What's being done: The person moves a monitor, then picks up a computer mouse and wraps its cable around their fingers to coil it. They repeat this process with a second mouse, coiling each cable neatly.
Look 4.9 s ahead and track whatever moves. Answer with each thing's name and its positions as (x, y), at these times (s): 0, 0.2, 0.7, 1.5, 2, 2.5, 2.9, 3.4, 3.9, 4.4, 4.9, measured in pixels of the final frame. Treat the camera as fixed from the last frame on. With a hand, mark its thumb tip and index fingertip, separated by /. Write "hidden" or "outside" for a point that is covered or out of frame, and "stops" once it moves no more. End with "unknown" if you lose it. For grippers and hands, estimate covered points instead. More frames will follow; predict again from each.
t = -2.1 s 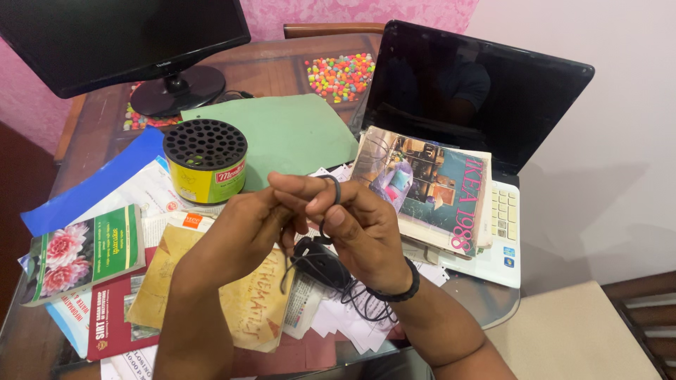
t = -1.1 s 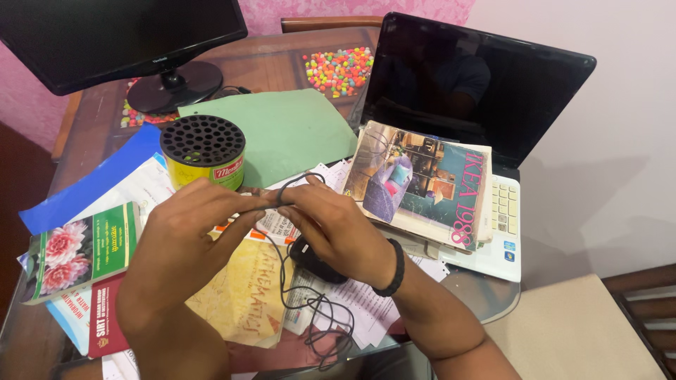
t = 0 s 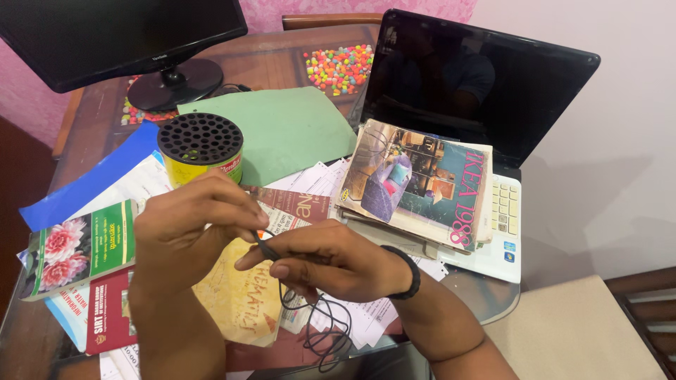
black wired computer mouse: (270, 251) (273, 251) (287, 247) (299, 253) (322, 273) (287, 218) (323, 260) (307, 259) (277, 263) (309, 233) (302, 256)
left hand: (257, 225)/(256, 217) (261, 216)/(270, 214) (268, 214)/(279, 204) (277, 224)/(296, 211) (282, 213)/(298, 204) (288, 240)/(291, 229) (301, 246)/(307, 229) (263, 225)/(258, 209) (258, 237)/(264, 226) (285, 235)/(289, 240) (268, 231)/(273, 217)
right hand: (276, 270)/(247, 265) (280, 269)/(262, 277) (291, 272)/(282, 282) (302, 282)/(286, 287) (310, 260)/(294, 266) (279, 246)/(270, 237) (309, 203)/(310, 198) (295, 233)/(287, 227) (294, 291)/(291, 303) (307, 263)/(302, 261) (285, 230)/(271, 215)

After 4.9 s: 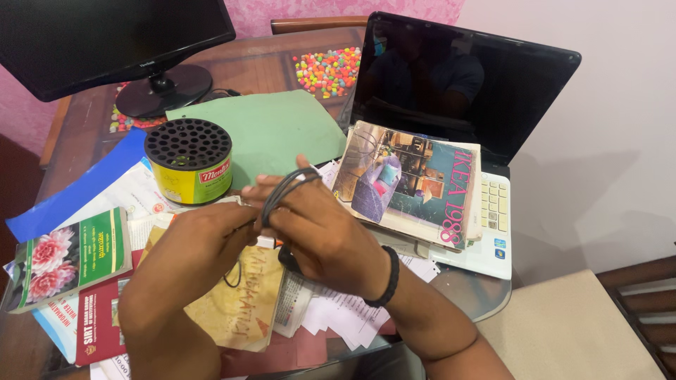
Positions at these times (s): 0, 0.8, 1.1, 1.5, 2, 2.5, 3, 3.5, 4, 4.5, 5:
black wired computer mouse: (289, 259) (288, 259) (260, 271) (292, 245) (294, 267) (296, 266) (249, 283) (275, 252) (295, 267) (300, 267) (289, 263)
left hand: (256, 234)/(261, 221) (239, 237)/(247, 224) (243, 272)/(243, 255) (261, 245)/(267, 224) (271, 247)/(274, 233) (235, 236)/(244, 223) (219, 239)/(242, 236) (254, 251)/(266, 226) (272, 254)/(280, 249) (260, 260)/(272, 252) (211, 220)/(231, 215)
right hand: (271, 233)/(256, 218) (278, 241)/(268, 229) (274, 300)/(270, 294) (303, 275)/(291, 288) (271, 226)/(264, 212) (292, 226)/(274, 221) (273, 315)/(271, 324) (291, 282)/(282, 293) (267, 229)/(267, 220) (278, 211)/(267, 197) (277, 244)/(270, 236)

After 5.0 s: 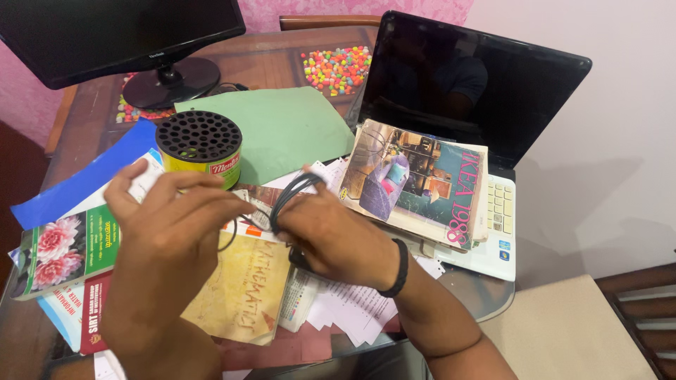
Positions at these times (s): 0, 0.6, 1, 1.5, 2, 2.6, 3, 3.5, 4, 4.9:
black wired computer mouse: (300, 259) (294, 241) (312, 266) (305, 266) (303, 265) (261, 255) (269, 234) (300, 263) (299, 264) (286, 267)
left hand: (223, 213)/(244, 210) (270, 221)/(280, 195) (293, 237)/(298, 229) (262, 248)/(271, 244) (259, 227)/(260, 215) (256, 208)/(263, 201) (263, 209)/(273, 191) (271, 223)/(281, 219) (280, 224)/(274, 220) (261, 210)/(262, 207)
right hand: (287, 240)/(281, 231) (314, 264)/(309, 284) (323, 242)/(310, 248) (282, 216)/(280, 205) (289, 228)/(284, 216) (271, 279)/(272, 288) (286, 250)/(285, 271) (301, 236)/(285, 248) (280, 196)/(268, 196) (305, 159)/(299, 164)

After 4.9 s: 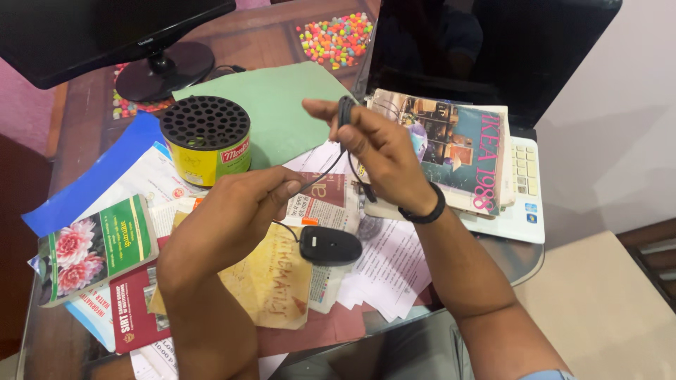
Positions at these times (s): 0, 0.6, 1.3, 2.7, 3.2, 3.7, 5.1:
black wired computer mouse: (330, 246) (335, 238) (323, 225) (322, 229) (310, 182) (306, 191) (325, 164)
left hand: (296, 190)/(294, 188) (299, 191)/(297, 174) (303, 223)/(301, 207) (314, 195)/(321, 199) (308, 213)/(320, 179) (313, 208)/(329, 175) (332, 170)/(311, 183)
right hand: (340, 130)/(332, 137) (324, 190)/(322, 198) (343, 230)/(337, 257) (370, 197)/(353, 215) (309, 233)/(317, 223) (305, 235)/(287, 211) (317, 212)/(305, 192)

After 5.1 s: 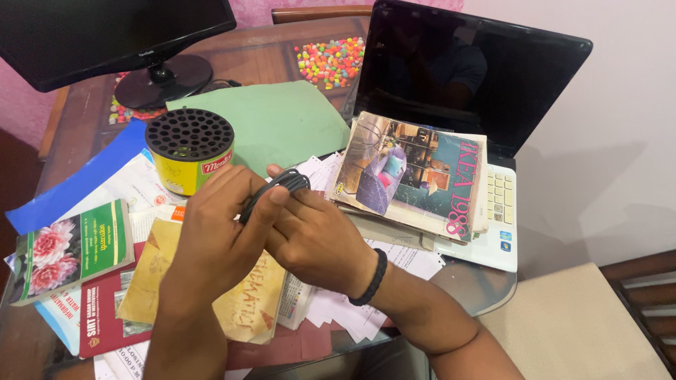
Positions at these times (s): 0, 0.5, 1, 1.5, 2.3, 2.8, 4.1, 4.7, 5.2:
black wired computer mouse: (281, 186) (277, 186) (281, 180) (281, 209) (303, 234) (301, 229) (339, 211) (340, 212) (307, 223)
left hand: (284, 193)/(266, 203) (286, 193)/(255, 208) (264, 177)/(247, 206) (260, 167)/(246, 198) (284, 185)/(266, 185) (277, 187)/(261, 184) (292, 222)/(266, 198) (254, 240)/(284, 222) (271, 211)/(272, 193)
right hand: (271, 232)/(260, 211) (274, 230)/(266, 216) (261, 231)/(252, 215) (318, 168)/(326, 154) (290, 195)/(282, 167) (289, 195)/(278, 172) (343, 151)/(339, 129) (336, 151)/(341, 127) (303, 175)/(300, 156)

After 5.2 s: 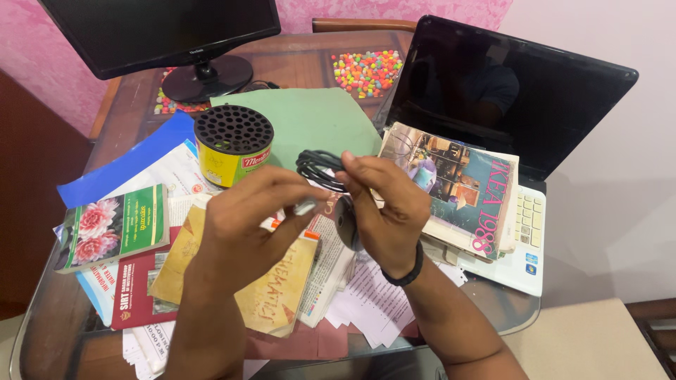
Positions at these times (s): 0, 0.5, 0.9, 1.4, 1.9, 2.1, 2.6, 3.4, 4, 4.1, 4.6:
black wired computer mouse: (348, 222) (338, 222) (332, 231) (344, 228) (335, 243) (350, 221) (341, 234) (351, 227) (357, 230) (364, 224) (388, 208)
left hand: (315, 207)/(320, 190) (312, 188)/(291, 181) (312, 183)/(298, 179) (311, 199)/(270, 169) (295, 162)/(300, 150) (302, 171)/(310, 154) (314, 182)/(308, 154) (324, 194)/(326, 185) (324, 196)/(308, 193) (325, 197)/(309, 192) (308, 200)/(297, 196)
right hand: (346, 176)/(347, 157) (323, 198)/(322, 184) (317, 205)/(312, 187) (330, 194)/(319, 174) (333, 197)/(326, 183) (340, 186)/(338, 170) (341, 184)/(342, 170) (352, 180)/(350, 159) (371, 175)/(366, 158) (371, 176)/(365, 160) (395, 147)/(390, 139)

